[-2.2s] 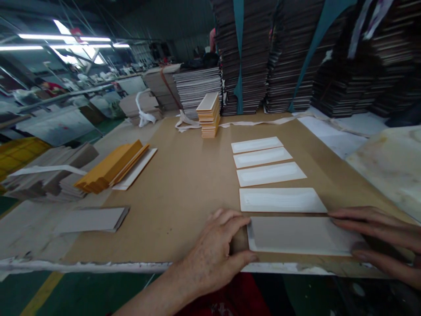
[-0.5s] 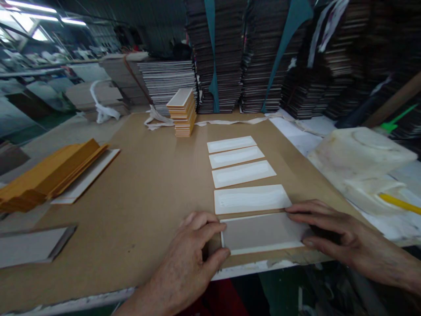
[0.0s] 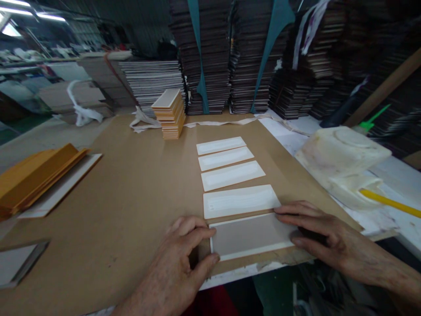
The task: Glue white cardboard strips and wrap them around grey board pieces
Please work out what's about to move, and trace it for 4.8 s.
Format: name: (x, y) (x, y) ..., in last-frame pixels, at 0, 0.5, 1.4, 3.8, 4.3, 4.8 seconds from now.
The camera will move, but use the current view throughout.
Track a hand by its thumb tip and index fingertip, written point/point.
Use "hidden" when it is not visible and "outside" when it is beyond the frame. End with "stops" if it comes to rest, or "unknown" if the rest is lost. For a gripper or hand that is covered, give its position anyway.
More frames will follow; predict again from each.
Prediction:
grey board piece: (251, 234) (251, 235) (250, 233) (187, 122) (186, 121) (186, 128)
white cardboard strip: (251, 236) (251, 237) (250, 235) (187, 123) (186, 122) (186, 129)
left hand: (213, 254)/(219, 239) (212, 252)/(218, 239) (234, 271)/(228, 240) unknown
right hand: (293, 239)/(275, 219) (295, 241)/(275, 219) (273, 267)/(268, 232) (183, 141)/(184, 134) (182, 143)/(183, 137) (184, 140)/(188, 136)

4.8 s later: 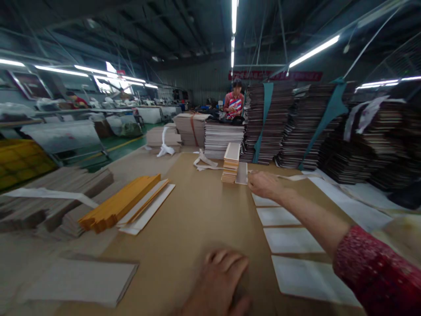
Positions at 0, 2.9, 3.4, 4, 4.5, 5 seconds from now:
white cardboard strip: (309, 280) outside outside outside outside outside
grey board piece: (82, 281) outside outside outside outside outside
left hand: (245, 296)/(250, 266) outside outside/(212, 271) outside/(215, 290) outside/(216, 297) outside/(216, 301)
right hand: (246, 187)/(249, 183) outside unknown

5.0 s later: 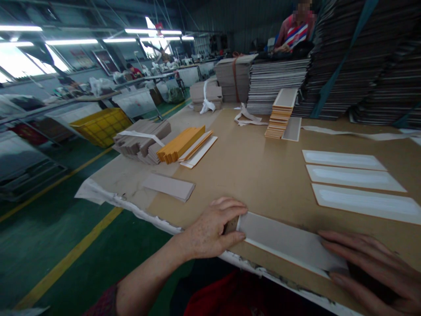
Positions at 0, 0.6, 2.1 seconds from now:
white cardboard strip: (287, 244) (287, 244) (279, 238)
grey board piece: (289, 241) (289, 242) (279, 238)

